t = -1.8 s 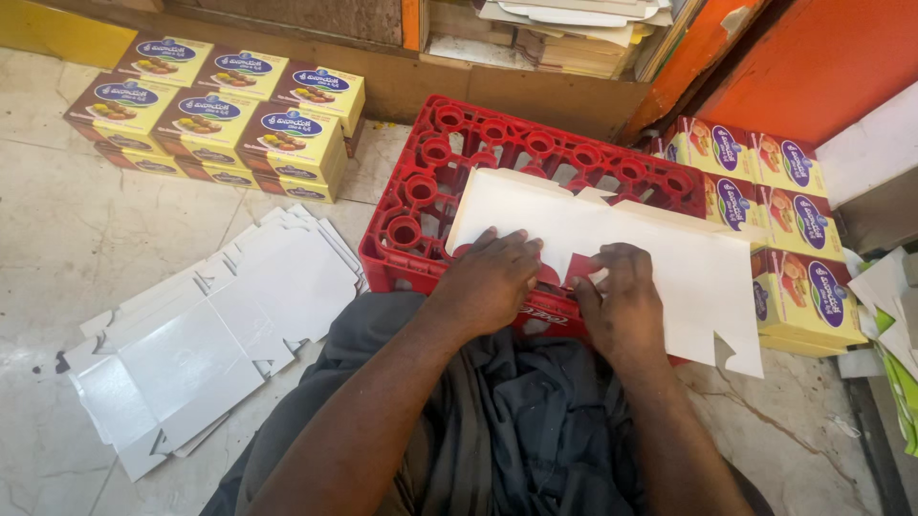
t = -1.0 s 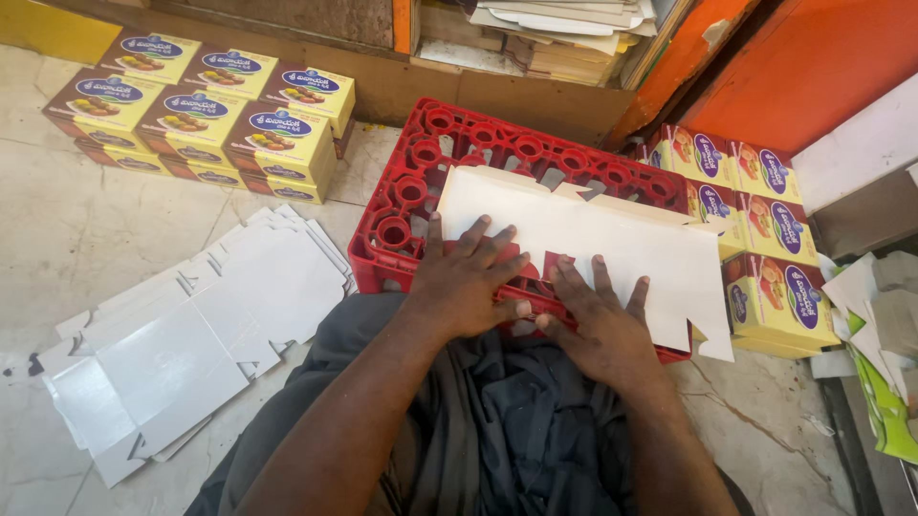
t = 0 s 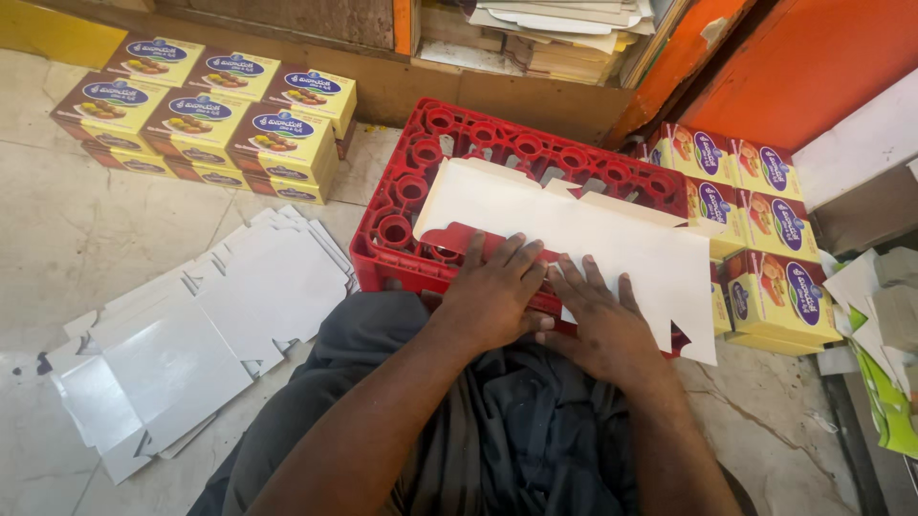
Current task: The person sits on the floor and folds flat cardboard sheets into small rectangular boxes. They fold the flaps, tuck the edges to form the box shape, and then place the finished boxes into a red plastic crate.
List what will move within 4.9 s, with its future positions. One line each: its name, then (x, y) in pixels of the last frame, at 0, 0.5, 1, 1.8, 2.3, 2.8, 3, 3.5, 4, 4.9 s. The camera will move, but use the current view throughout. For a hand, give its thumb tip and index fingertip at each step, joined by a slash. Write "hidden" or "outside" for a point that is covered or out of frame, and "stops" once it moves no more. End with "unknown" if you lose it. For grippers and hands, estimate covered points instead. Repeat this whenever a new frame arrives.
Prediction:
yellow and maroon cardboard sweet box: (565, 247) (564, 248) (563, 236) (557, 236) (556, 232) (548, 228) (537, 229) (535, 231) (522, 235) (505, 230)
left hand: (548, 326)/(538, 265) (546, 338)/(553, 276) (538, 331)/(550, 275) (533, 334)/(545, 266) (532, 322)/(541, 270) (538, 316)/(536, 270) (532, 313)/(523, 274) (533, 312)/(521, 274) (566, 336)/(573, 273) (546, 331)/(546, 276)
right hand: (544, 340)/(556, 269) (621, 338)/(629, 306) (633, 295)/(640, 288) (571, 308)/(590, 265) (571, 320)/(591, 265) (566, 326)/(590, 268) (552, 327)/(574, 266) (541, 336)/(560, 273) (555, 348)/(582, 273) (623, 300)/(630, 283)

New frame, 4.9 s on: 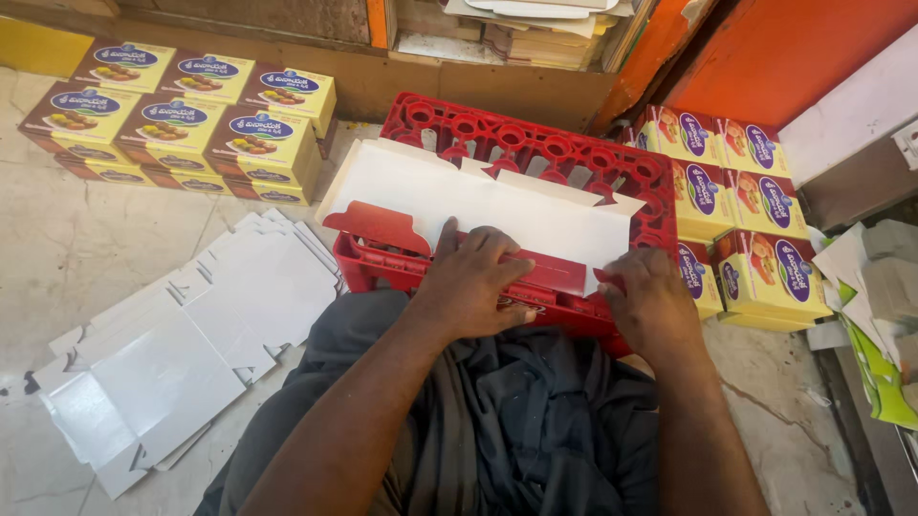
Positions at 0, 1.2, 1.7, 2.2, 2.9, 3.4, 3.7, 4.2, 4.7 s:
yellow and maroon cardboard sweet box: (482, 224) (502, 234) (458, 213) (695, 252) (692, 275) (627, 264) (610, 275) (619, 260) (535, 251)
left hand: (527, 323)/(525, 267) (529, 310)/(520, 286) (423, 185)/(407, 163) (582, 398)/(609, 299) (592, 340)/(577, 264) (536, 297)/(539, 265) (573, 327)/(564, 262) (519, 267)/(539, 265) (536, 286)/(544, 274)
right hand: (604, 287)/(610, 270) (543, 328)/(566, 277) (470, 365)/(476, 341) (580, 326)/(649, 289) (840, 239)/(802, 274) (649, 255)/(691, 203) (684, 261)/(686, 283) (724, 240)/(703, 227) (625, 331)/(579, 266)

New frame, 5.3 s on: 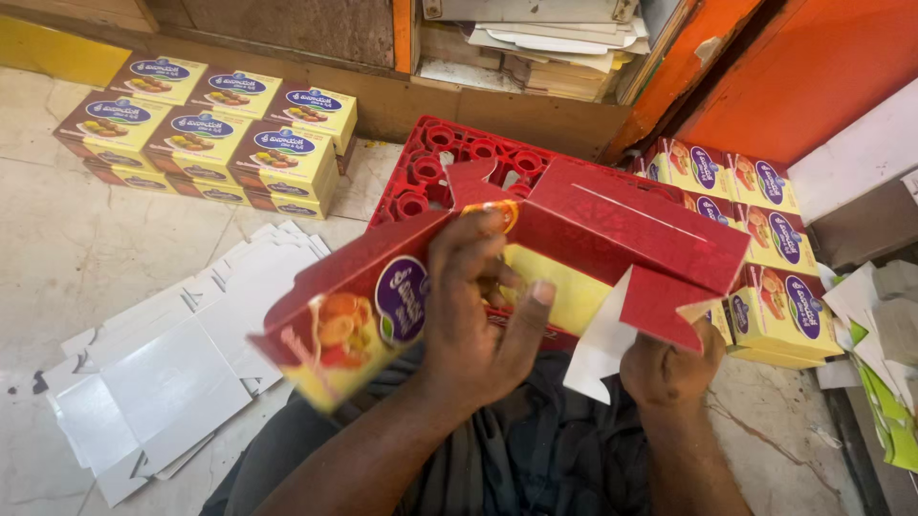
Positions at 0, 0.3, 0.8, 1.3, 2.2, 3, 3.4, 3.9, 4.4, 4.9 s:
yellow and maroon cardboard sweet box: (531, 280) (545, 243) (508, 218) (492, 210) (526, 244) (530, 302) (501, 320) (478, 333) (479, 346) (475, 336)
left hand: (541, 288)/(497, 236) (447, 231)/(425, 187) (514, 274)/(495, 228) (513, 277)/(487, 240) (561, 329)/(579, 297) (542, 410)/(524, 383) (528, 289)/(514, 238) (482, 251)/(465, 252) (512, 278)/(513, 275) (526, 291)/(533, 283)
right hand: (657, 296)/(645, 280) (603, 314)/(618, 272) (624, 310)/(612, 301) (634, 301)/(645, 288) (625, 340)/(626, 327) (647, 289)/(680, 250) (604, 291)/(610, 276) (596, 306)/(591, 292) (588, 298)/(580, 293) (590, 300)/(584, 297)

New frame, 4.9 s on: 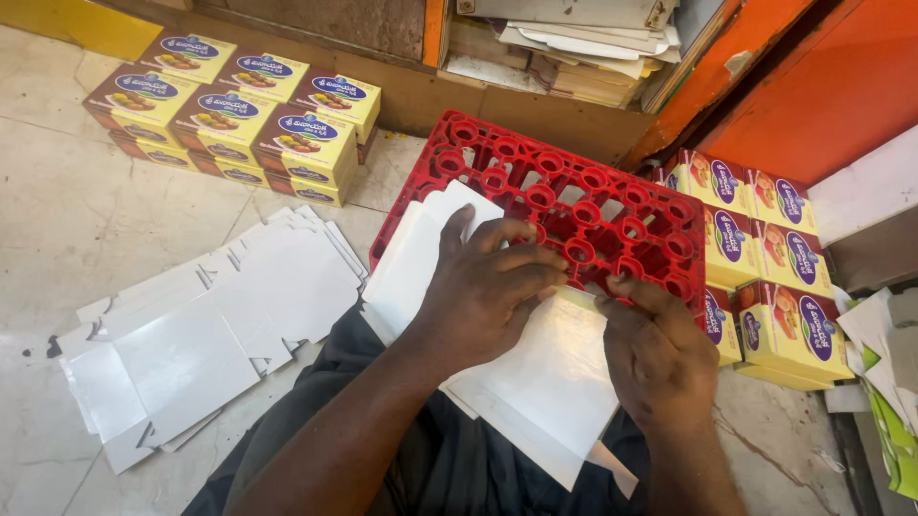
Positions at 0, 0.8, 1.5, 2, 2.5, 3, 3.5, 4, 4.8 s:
yellow and maroon cardboard sweet box: (495, 333) (522, 183) (637, 236) (647, 223) (639, 232) (680, 220) (672, 214) (613, 246) (519, 199)
left hand: (550, 292)/(558, 283) (551, 279)/(545, 234) (579, 418)/(607, 289) (558, 311)/(575, 291) (574, 309)/(559, 285) (559, 323)/(577, 277) (571, 331)/(587, 273) (512, 248)/(508, 230) (503, 255)/(457, 207)
right hand: (613, 305)/(608, 302) (562, 352)/(589, 277) (675, 276)/(688, 233) (662, 281)/(683, 246) (630, 282)/(643, 260) (608, 305)/(699, 271) (603, 305)/(691, 272) (676, 300)/(658, 251) (641, 294)/(649, 261)

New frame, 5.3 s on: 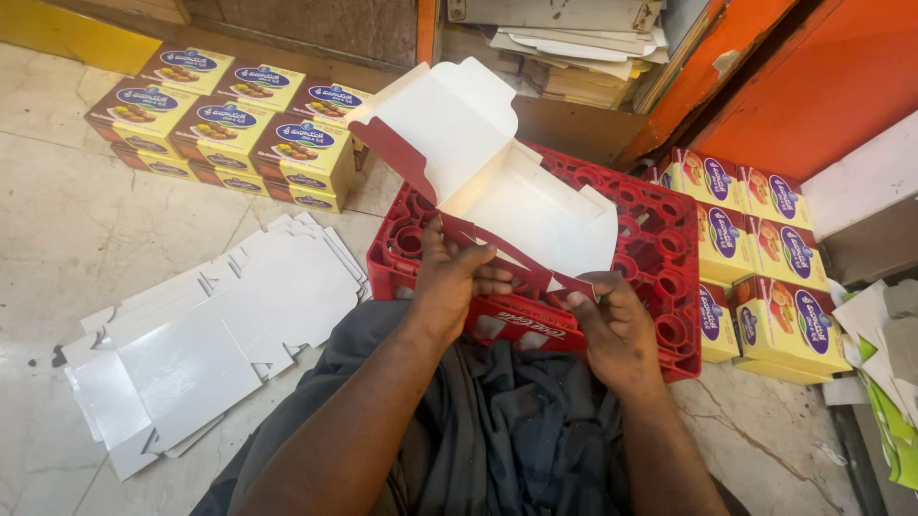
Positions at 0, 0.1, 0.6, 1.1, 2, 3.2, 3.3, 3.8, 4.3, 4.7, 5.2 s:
yellow and maroon cardboard sweet box: (502, 193) (502, 193) (511, 197) (520, 197) (518, 218) (566, 219) (564, 221) (556, 222) (566, 261) (560, 248) (556, 246)
left hand: (488, 247)/(455, 214) (488, 246)/(457, 215) (512, 261)/(456, 217) (524, 271)/(466, 218) (498, 239)/(446, 207) (535, 296)/(555, 239) (533, 299)/(556, 243) (495, 280)/(531, 246) (549, 317)/(540, 264) (550, 297)/(547, 274) (541, 299)/(539, 276)
right hand: (576, 296)/(575, 289) (579, 296)/(579, 289) (577, 290)/(593, 283) (564, 296)/(576, 287) (553, 304)/(567, 297) (573, 293)/(642, 250) (572, 296)/(642, 254) (614, 281)/(611, 280) (629, 290)/(631, 260) (618, 286)/(622, 267) (612, 294)/(618, 262)

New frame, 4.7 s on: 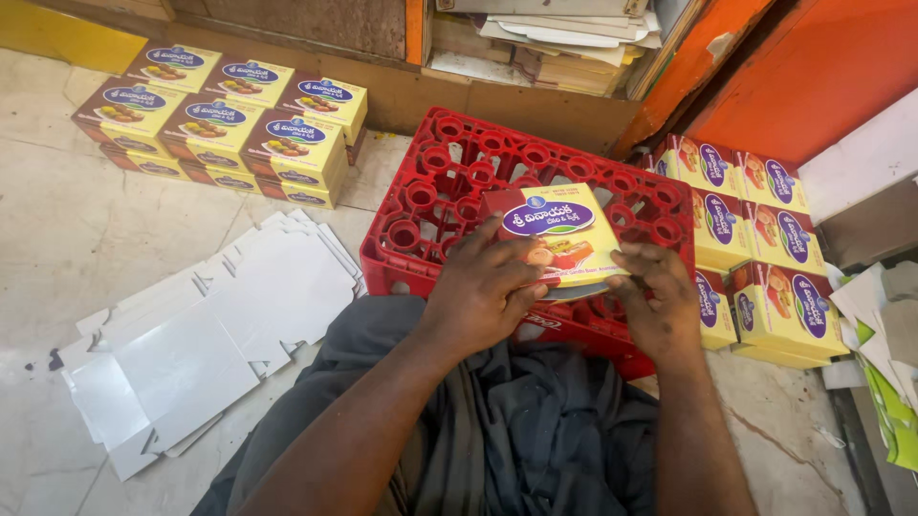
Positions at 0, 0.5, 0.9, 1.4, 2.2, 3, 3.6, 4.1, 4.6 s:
yellow and maroon cardboard sweet box: (552, 241) (550, 239) (543, 235) (552, 252) (533, 280) (555, 269) (539, 245) stops
left hand: (544, 291)/(540, 268) (535, 293)/(532, 270) (531, 282)/(522, 257) (515, 261)/(496, 247) (524, 273)/(509, 244) (548, 280)/(543, 260) (511, 270)/(518, 242) (502, 259)/(513, 234) (501, 267)/(497, 232)
right hand: (612, 278)/(616, 259) (607, 285)/(613, 253) (615, 272)/(634, 240) (633, 266)/(630, 242) (532, 326)/(584, 267) (567, 288)/(621, 245) (587, 280)/(583, 248) (568, 295)/(581, 254) (571, 294)/(584, 257)

